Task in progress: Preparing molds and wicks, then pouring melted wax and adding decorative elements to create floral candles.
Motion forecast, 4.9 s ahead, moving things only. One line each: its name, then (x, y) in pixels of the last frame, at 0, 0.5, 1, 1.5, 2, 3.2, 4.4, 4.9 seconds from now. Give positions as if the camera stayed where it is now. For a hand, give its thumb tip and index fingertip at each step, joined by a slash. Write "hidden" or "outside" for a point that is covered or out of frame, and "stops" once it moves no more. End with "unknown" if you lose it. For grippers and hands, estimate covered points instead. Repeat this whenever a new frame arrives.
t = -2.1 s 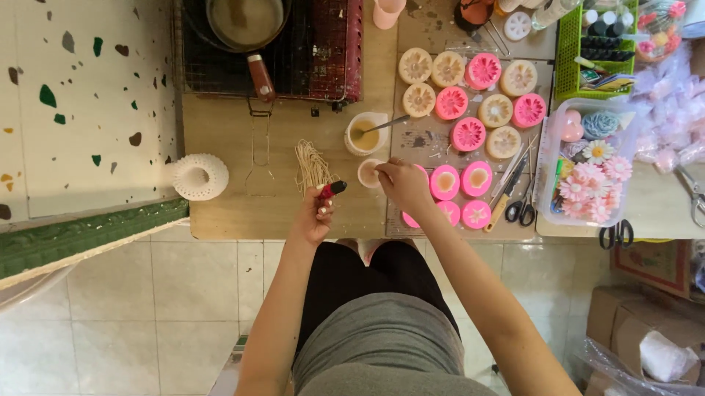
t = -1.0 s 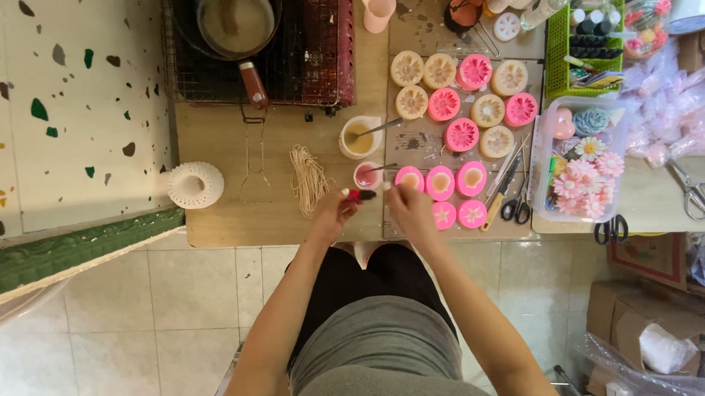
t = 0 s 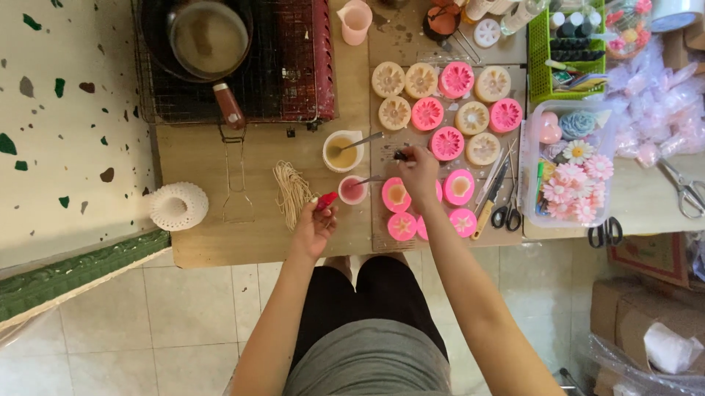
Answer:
small red dye bottle: (326, 201) (324, 197) (333, 187) (338, 184) (335, 183) (332, 192) (334, 186) (335, 184)
thin metal stirring spoon: (367, 180) (364, 184) (387, 189) (384, 185) (385, 187) (357, 187) (378, 200) (381, 190)
left hand: (315, 201)/(324, 204) (313, 198)/(319, 199) (332, 185)/(329, 186) (337, 183)/(335, 184) (326, 182)/(328, 186) (322, 193)/(332, 193) (327, 183)/(330, 185) (330, 183)/(332, 185)
right hand: (403, 160)/(405, 148) (373, 188)/(368, 178) (412, 194)/(405, 190) (417, 183)/(405, 181) (410, 186)/(400, 185) (365, 194)/(359, 188) (400, 218)/(394, 209) (413, 196)/(401, 191)

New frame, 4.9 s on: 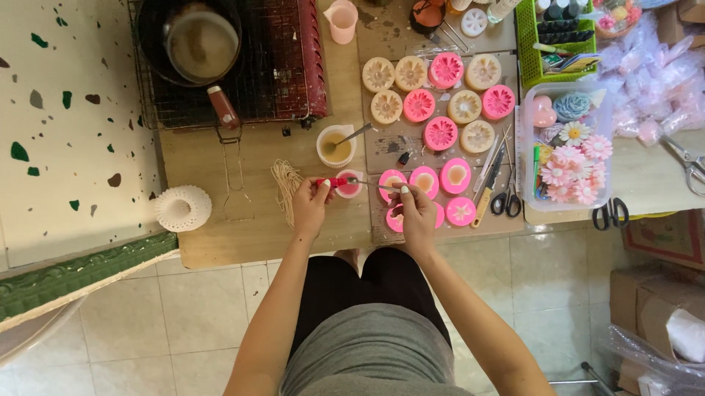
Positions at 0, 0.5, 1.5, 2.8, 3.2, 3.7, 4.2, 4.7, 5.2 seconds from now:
small red dye bottle: (332, 183) (333, 182) (330, 189) (330, 188) (331, 187) (326, 183) (333, 184) (330, 183) (319, 195)
thin metal stirring spoon: (376, 185) (377, 184) (354, 183) (353, 183) (361, 192) (367, 189) (373, 186) (376, 184) (355, 191)
left hand: (326, 181)/(328, 183) (325, 180)/(327, 182) (320, 193)/(332, 191) (320, 191)/(330, 194) (319, 190)/(329, 191) (317, 183)/(320, 184) (326, 184)/(327, 184) (324, 183)/(325, 183) (307, 198)/(318, 195)
right hand: (407, 188)/(396, 185) (409, 186)/(397, 184) (359, 194)/(354, 184) (361, 198)/(352, 187) (375, 211)/(364, 197) (387, 223)/(378, 206) (404, 186)/(393, 183) (406, 185)/(395, 183) (394, 164)/(397, 161)

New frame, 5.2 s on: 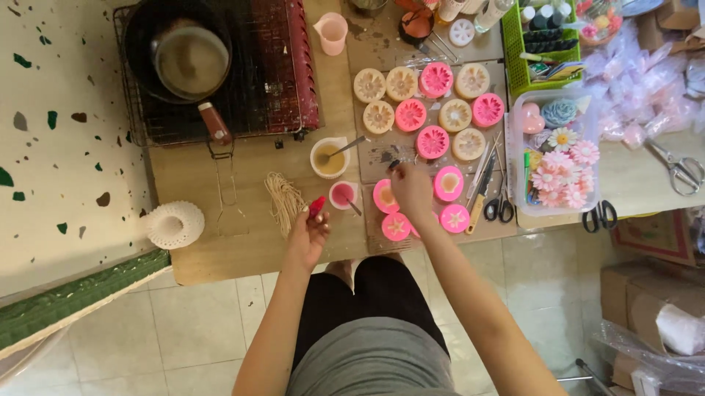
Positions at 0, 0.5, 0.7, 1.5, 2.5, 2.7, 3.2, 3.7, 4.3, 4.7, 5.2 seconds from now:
small red dye bottle: (316, 207) (336, 202) (366, 191) (523, 141) hidden hidden hidden hidden hidden hidden hidden
black bottle cap: (393, 166) (382, 155) (388, 185) (549, 143) hidden hidden hidden hidden hidden hidden hidden
left hand: (304, 210)/(315, 207) (323, 204)/(334, 206) (351, 192)/(358, 197) (502, 141)/(504, 146) (553, 82)/(580, 83) (563, 95)/(596, 97) (626, 123)/(643, 129) outside outside outside outside
right hand: (391, 174)/(394, 171) (392, 163)/(386, 149) (397, 192)/(393, 174) (560, 148)/(560, 130) (594, 62)/(598, 43) (629, 123)/(634, 111) outside outside outside outside outside

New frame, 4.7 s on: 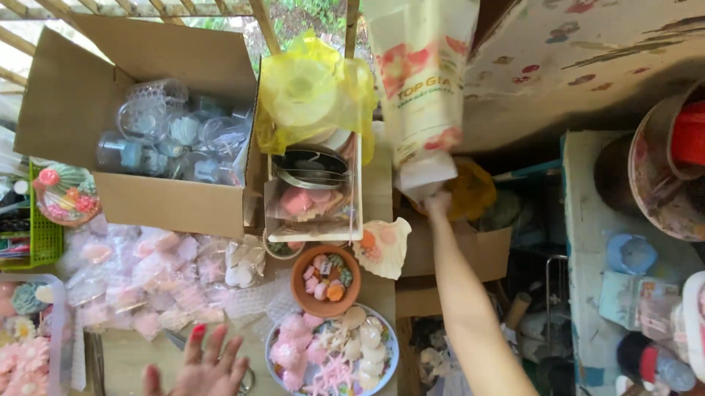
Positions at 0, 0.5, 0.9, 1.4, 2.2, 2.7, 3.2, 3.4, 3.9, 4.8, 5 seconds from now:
white paper tissue: (426, 176) (459, 299) outside outside outside outside outside outside outside outside outside
left hand: (149, 368)/(200, 331) (268, 340)/(334, 326) outside outside outside outside outside outside outside unknown
right hand: (423, 191)/(424, 194) (447, 361)/(445, 326) outside outside outside outside outside outside outside outside outside

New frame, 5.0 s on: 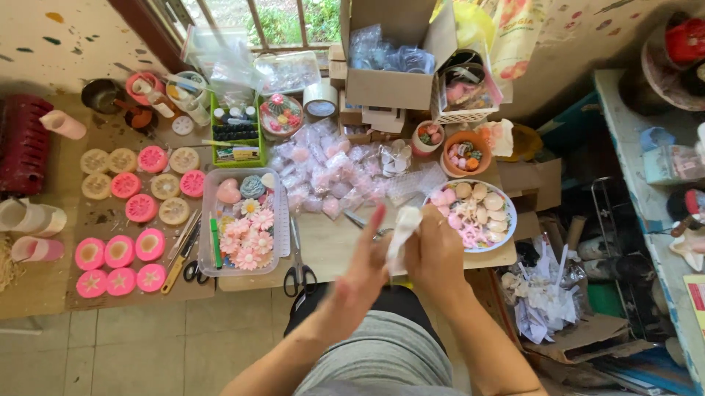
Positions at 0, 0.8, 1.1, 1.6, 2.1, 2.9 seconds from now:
small red dye bottle: hidden hidden hidden hidden (258, 129) (292, 169)
black bottle cap: hidden hidden hidden hidden (278, 122) (317, 175)
white paper tissue: (402, 236) (352, 208) (263, 137) (252, 137) (279, 135) (311, 156)
left hand: (336, 276)/(383, 209) (223, 166)/(222, 169) (207, 194)/(197, 192) (187, 245)/(179, 244) (221, 155)/(232, 149) (300, 191)/(302, 171)
right hand: (413, 230)/(418, 217) (352, 195)/(354, 184) (267, 125)/(272, 119) (251, 126)/(262, 119) (284, 130)/(277, 118) (305, 184)/(314, 162)

